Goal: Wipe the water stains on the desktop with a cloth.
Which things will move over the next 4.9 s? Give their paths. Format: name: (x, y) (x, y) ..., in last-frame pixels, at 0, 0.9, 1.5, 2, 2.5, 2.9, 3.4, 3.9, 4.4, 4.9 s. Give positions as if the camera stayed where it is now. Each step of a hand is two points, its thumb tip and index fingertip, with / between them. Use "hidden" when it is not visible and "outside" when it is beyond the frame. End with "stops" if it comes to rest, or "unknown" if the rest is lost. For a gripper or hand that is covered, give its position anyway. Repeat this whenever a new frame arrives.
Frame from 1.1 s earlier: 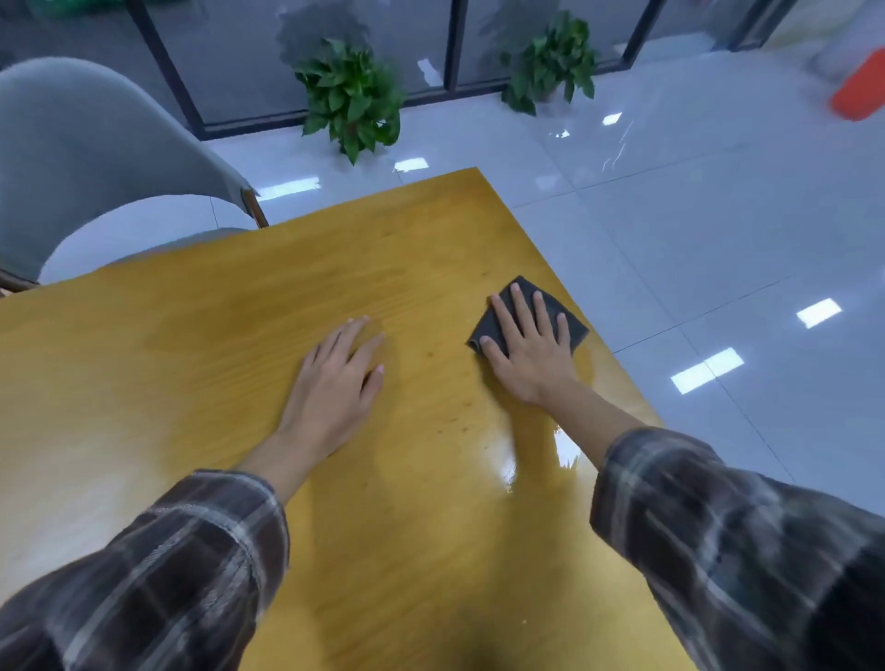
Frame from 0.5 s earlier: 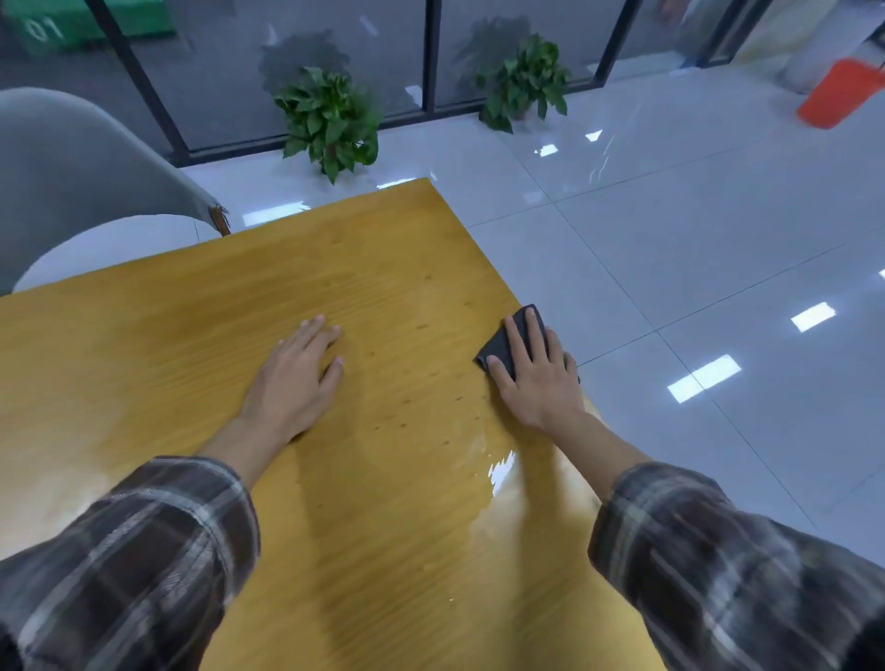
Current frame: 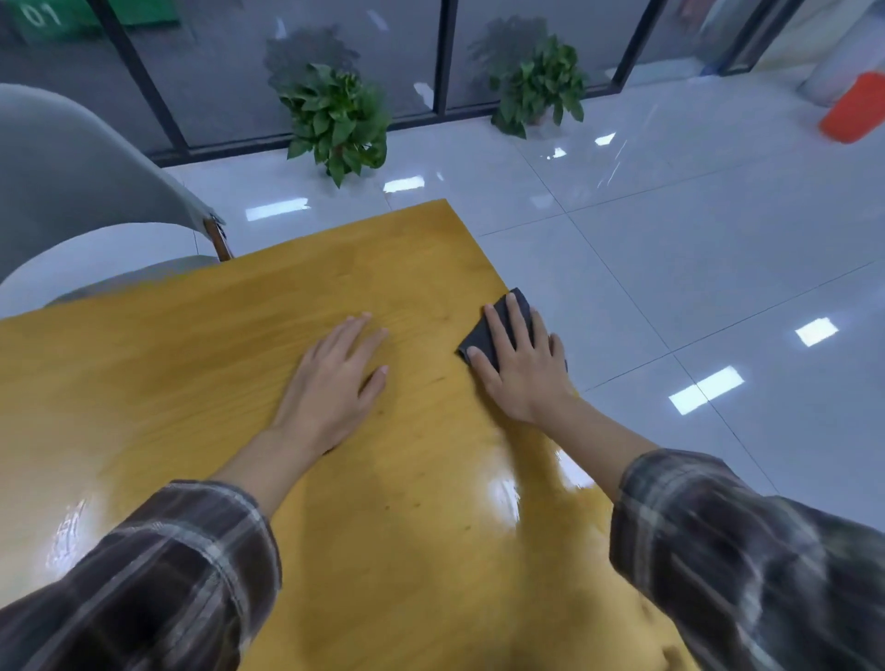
dark gray folded cloth: (509, 336) (380, 364) outside outside outside outside outside outside outside outside
left hand: (381, 366)/(378, 332) (303, 392)/(296, 356) outside outside outside outside outside outside/(285, 662) (371, 649)/(383, 603) (471, 570)/(482, 538)
right hand: (473, 346)/(494, 303) (334, 395)/(342, 337) outside/(316, 665) outside/(140, 642) outside outside outside outside outside/(459, 645) outside

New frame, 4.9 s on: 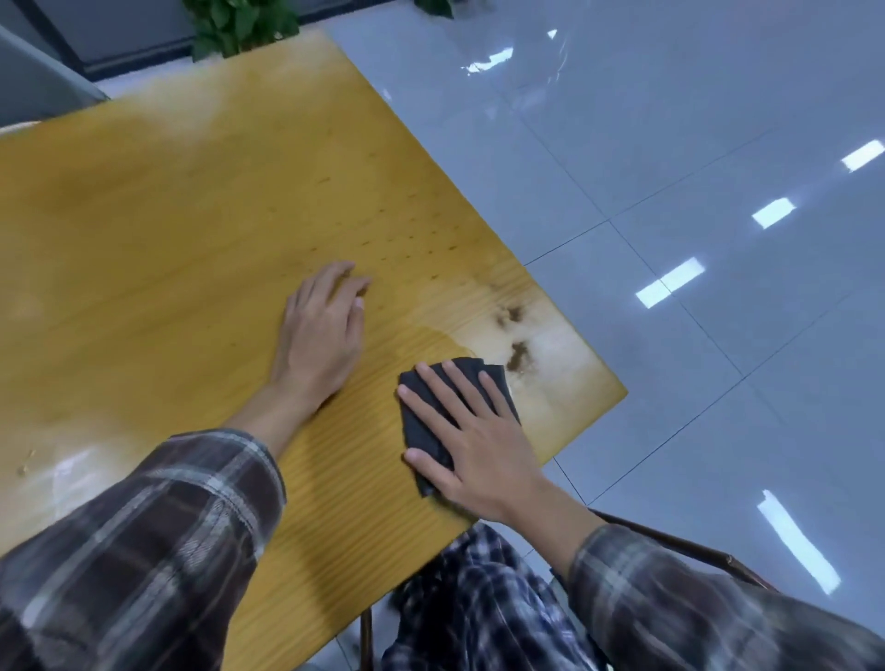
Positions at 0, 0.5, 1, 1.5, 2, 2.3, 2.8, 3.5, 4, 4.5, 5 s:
dark gray folded cloth: (458, 422) (461, 421) (512, 366) (520, 281) (534, 327) (490, 257) (448, 264) (470, 317) (538, 315) (540, 322) (546, 337)
left hand: (350, 299)/(363, 283) (366, 279)/(374, 263) (398, 258)/(406, 241) (397, 258)/(404, 242) (396, 258)/(404, 241) (395, 255)/(406, 239) (345, 262)/(359, 239) (322, 285)/(329, 251) (330, 285)/(335, 259) (386, 283)/(390, 257) (367, 277)/(367, 255)
right hand: (413, 449)/(409, 387) (414, 436)/(428, 372) (466, 370)/(486, 318) (485, 273)/(510, 236) (490, 330)/(508, 283) (456, 260)/(474, 221) (403, 270)/(419, 228) (425, 332)/(433, 280) (502, 314)/(523, 272) (502, 318)/(525, 275) (503, 346)/(518, 297)

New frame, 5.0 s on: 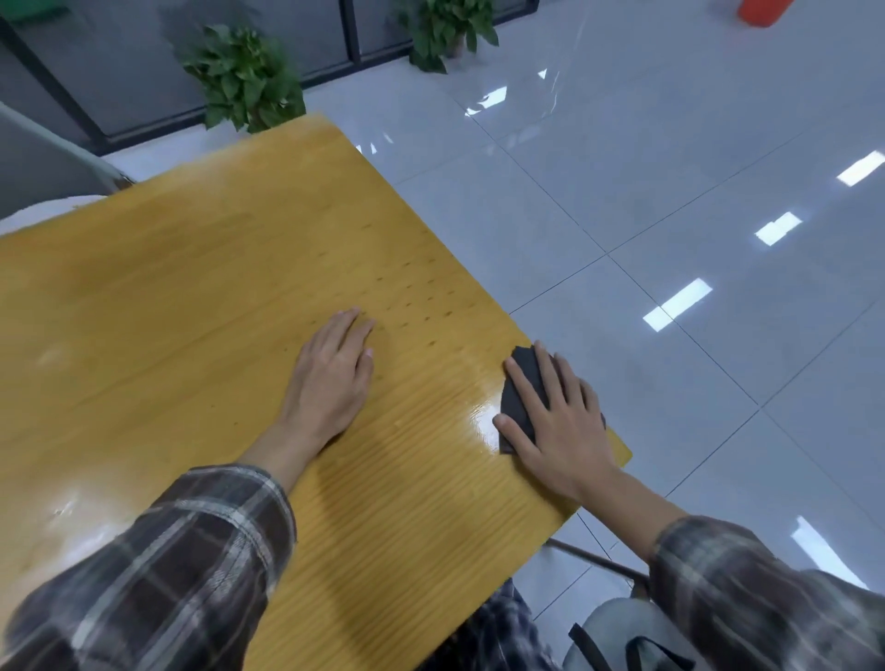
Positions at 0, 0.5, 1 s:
dark gray folded cloth: (545, 401) (406, 249) (317, 153)
left hand: (365, 348)/(365, 324) (286, 280)/(281, 260) (269, 240)/(261, 219)
right hand: (502, 413)/(515, 360) (366, 265)/(372, 223) (283, 171)/(277, 139)

